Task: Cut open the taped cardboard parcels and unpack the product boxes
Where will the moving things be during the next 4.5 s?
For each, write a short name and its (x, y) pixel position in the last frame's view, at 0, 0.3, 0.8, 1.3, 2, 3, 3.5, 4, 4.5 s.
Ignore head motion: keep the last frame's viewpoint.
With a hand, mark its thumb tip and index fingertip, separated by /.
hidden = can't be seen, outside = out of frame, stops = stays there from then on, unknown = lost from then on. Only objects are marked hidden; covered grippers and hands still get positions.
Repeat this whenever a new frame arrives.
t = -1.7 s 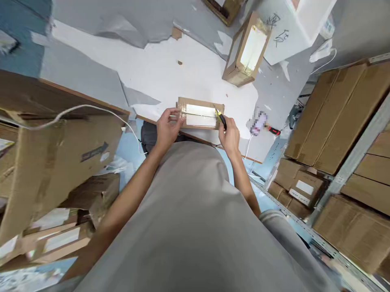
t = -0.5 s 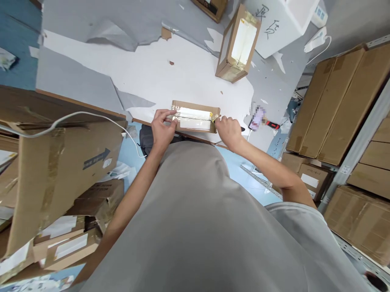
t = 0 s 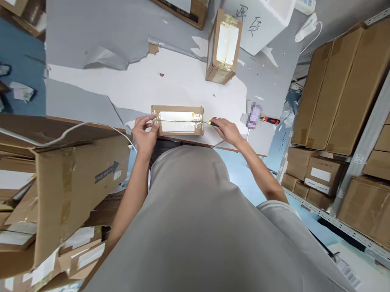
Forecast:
small taped cardboard parcel: (177, 121) (175, 118) (194, 120) (199, 116) (159, 126) (159, 127) (160, 127) (162, 125) (190, 114)
black and yellow utility knife: (213, 123) (206, 117) (215, 115) (220, 112) (196, 123) (189, 122) (191, 127) (195, 136) hidden
left hand: (159, 122)/(155, 116) (154, 122)/(149, 116) (178, 129)/(174, 122) (198, 123)/(191, 106) (189, 124)/(183, 110) (187, 123)/(184, 109) (187, 124)/(185, 111) (185, 123)/(184, 110) (184, 120)/(177, 99)
right hand: (214, 126)/(209, 122) (205, 121)/(202, 119) (216, 118)/(212, 111) (218, 113)/(215, 106) (195, 126)/(193, 117) (192, 131)/(190, 120) (195, 134)/(193, 124) (200, 144)/(195, 133) unknown

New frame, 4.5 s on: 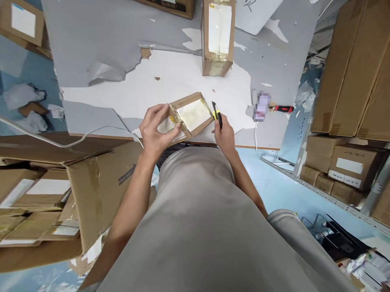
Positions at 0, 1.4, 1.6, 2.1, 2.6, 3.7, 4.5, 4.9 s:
small taped cardboard parcel: (186, 117) (192, 120) (192, 120) (192, 121) (192, 121) (190, 120) (190, 125) (190, 120)
black and yellow utility knife: hidden (217, 128) (214, 122) (216, 133) (216, 131) (233, 115) (230, 119) (230, 119)
left hand: (180, 124)/(170, 103) (208, 129)/(214, 115) (207, 130)/(213, 115) (206, 129)/(212, 115) (205, 128)/(210, 116) (174, 125)/(171, 122) (176, 132)/(168, 129) (176, 128)/(169, 125)

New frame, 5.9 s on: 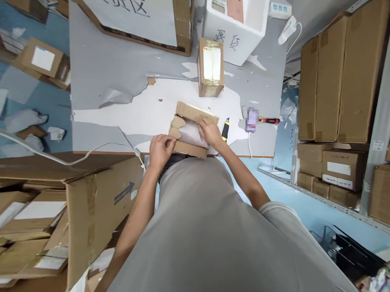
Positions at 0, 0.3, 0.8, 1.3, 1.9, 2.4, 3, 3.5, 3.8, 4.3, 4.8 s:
small taped cardboard parcel: (192, 131) (192, 134) (192, 133) (194, 137) (187, 138) (187, 135) (194, 140) (187, 142) stops
flat pink product box: hidden hidden (200, 137) (200, 137) (200, 140) (204, 141) (192, 125) (190, 119) (198, 110) (185, 121) (200, 113)
left hand: (174, 140)/(175, 141) (173, 142)/(178, 140) (183, 150)/(188, 143) (184, 147)/(185, 149) (194, 152)/(200, 148) (200, 140)/(201, 135) (185, 126)/(180, 131) (178, 120)/(172, 120) (180, 129)/(175, 133) (179, 101)/(172, 94) (197, 111)/(188, 102)
right hand: (198, 126)/(196, 125) (197, 140)/(194, 130) (191, 150)/(185, 151) (211, 144)/(207, 140) (211, 136)/(204, 132) (211, 137)/(203, 130) (214, 130)/(209, 126) (206, 123)/(201, 108) (214, 114)/(208, 98) (204, 109)/(206, 129) (203, 115)/(204, 123)

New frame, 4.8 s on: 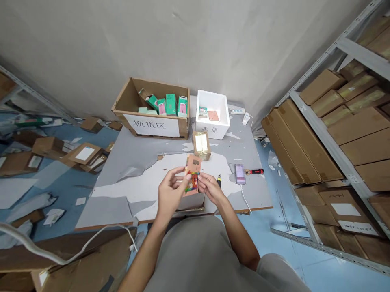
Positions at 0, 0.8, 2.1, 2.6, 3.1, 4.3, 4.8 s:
small taped cardboard parcel: (190, 203) (190, 203) (196, 214) outside hidden hidden hidden
small taped cardboard parcel: (202, 144) (202, 144) (202, 144) (202, 144) (202, 144) (174, 191) (177, 190)
flat pink product box: (193, 175) (212, 117) stops
left hand: (190, 175)/(185, 170) (184, 134)/(179, 126) (189, 193)/(191, 199) outside (229, 250)/(229, 253) (166, 206)/(157, 194) (163, 199)/(160, 197)
right hand: (196, 176)/(198, 182) (208, 143)/(209, 138) (215, 222)/(209, 223) unknown

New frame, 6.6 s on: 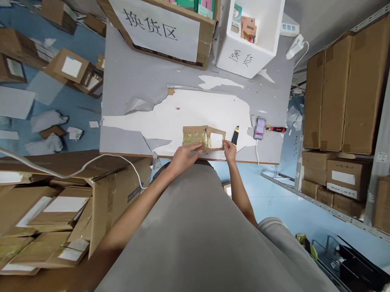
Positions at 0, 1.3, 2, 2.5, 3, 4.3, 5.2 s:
small taped cardboard parcel: (204, 139) (181, 136) (191, 143) (201, 140) stops
black and yellow utility knife: (235, 135) (235, 135) (235, 135) (235, 135) hidden (233, 142) (219, 145)
left hand: (203, 152)/(204, 145) (162, 139)/(163, 139) (173, 150)/(172, 149) (183, 142)/(182, 139) (185, 143)/(187, 136) (188, 142)/(187, 136) unknown
right hand: (223, 141)/(222, 141) (198, 138)/(197, 137) (209, 149)/(210, 150) (231, 137)/(237, 134) unknown

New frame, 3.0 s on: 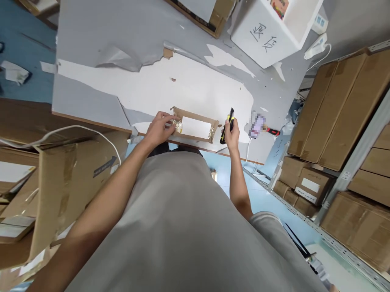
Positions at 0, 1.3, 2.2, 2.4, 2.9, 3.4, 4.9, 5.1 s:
small taped cardboard parcel: (195, 127) (194, 125) (186, 125) (185, 125) (202, 125) (207, 128) stops
black and yellow utility knife: hidden (229, 137) (218, 138) (217, 137) (226, 128) (226, 137) (197, 143) (197, 143)

